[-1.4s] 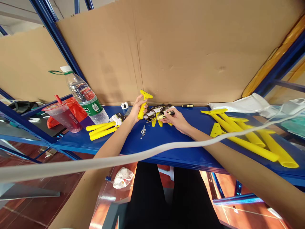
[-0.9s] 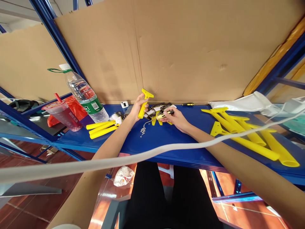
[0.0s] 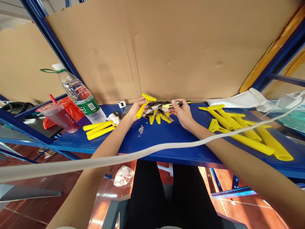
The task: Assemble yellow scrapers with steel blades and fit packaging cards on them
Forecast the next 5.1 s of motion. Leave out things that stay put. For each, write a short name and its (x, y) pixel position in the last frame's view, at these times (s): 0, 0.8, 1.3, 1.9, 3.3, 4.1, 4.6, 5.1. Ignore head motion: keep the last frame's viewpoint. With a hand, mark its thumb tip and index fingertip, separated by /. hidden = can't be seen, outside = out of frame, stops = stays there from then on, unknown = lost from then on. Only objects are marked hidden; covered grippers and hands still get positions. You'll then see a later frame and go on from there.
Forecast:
yellow scraper with steel blade: (144, 106) (153, 112) stops
yellow and black screwdriver: (170, 106) (178, 99) stops
left hand: (148, 102)/(147, 97) (156, 109)/(162, 104) stops
right hand: (172, 100)/(175, 101) (182, 92)/(186, 96) stops

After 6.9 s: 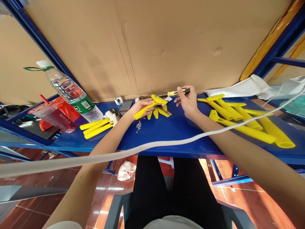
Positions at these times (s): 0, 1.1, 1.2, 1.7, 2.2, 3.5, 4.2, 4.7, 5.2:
left hand: (153, 103)/(159, 98) (152, 103)/(159, 98) (153, 104)/(159, 98) (152, 104)/(159, 97) (152, 104)/(159, 97) (153, 103)/(158, 97) (157, 105)/(156, 98) (157, 105)/(152, 97) (155, 103)/(150, 94)
right hand: (178, 86)/(182, 89) (178, 85)/(182, 89) (178, 85)/(182, 89) (178, 85)/(183, 89) (178, 85)/(183, 89) (177, 86)/(182, 88) (176, 88)/(179, 81) (171, 91)/(175, 85) (170, 93)/(175, 87)

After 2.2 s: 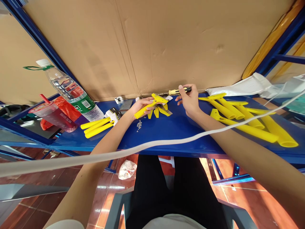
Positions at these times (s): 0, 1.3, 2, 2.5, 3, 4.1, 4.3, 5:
left hand: (153, 103)/(159, 96) (153, 102)/(159, 96) (158, 104)/(156, 97) (157, 104)/(153, 96) (156, 102)/(150, 93) stops
right hand: (179, 84)/(184, 88) (178, 85)/(182, 87) (176, 86)/(180, 80) (172, 90)/(176, 83) (171, 91)/(175, 86) (174, 89)/(178, 90) (171, 93)/(177, 87) (172, 92)/(178, 88)

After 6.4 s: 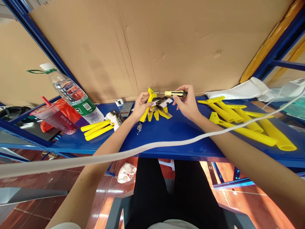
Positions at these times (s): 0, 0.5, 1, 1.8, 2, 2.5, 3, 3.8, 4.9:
right hand: (173, 95)/(178, 89) (174, 93)/(179, 93) (171, 95)/(177, 94) (173, 94)/(177, 93) (172, 96)/(178, 92) (172, 95)/(179, 93) (173, 94)/(177, 96) (170, 99)/(177, 97) (174, 92)/(181, 94)

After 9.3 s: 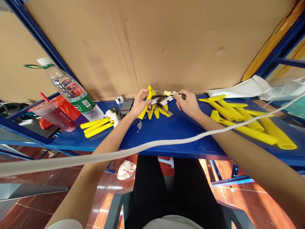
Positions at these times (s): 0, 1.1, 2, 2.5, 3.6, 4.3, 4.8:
yellow scraper with steel blade: (148, 102) (149, 104) (149, 103) (148, 101) (144, 97) stops
yellow and black screwdriver: (170, 94) (172, 92) (173, 91) (173, 91) (171, 98) (160, 108) (159, 110)
left hand: (154, 102)/(149, 92) (156, 104)/(151, 94) (157, 102)/(151, 94) (157, 100)/(152, 91) (151, 93)/(145, 85) (148, 94)/(143, 85) (149, 95)/(144, 87)
right hand: (172, 91)/(178, 100) (175, 91)/(182, 86) (175, 87)/(182, 88) (174, 87)/(181, 90) (172, 89)/(178, 96) (160, 105)/(165, 104) (159, 106)/(163, 105)

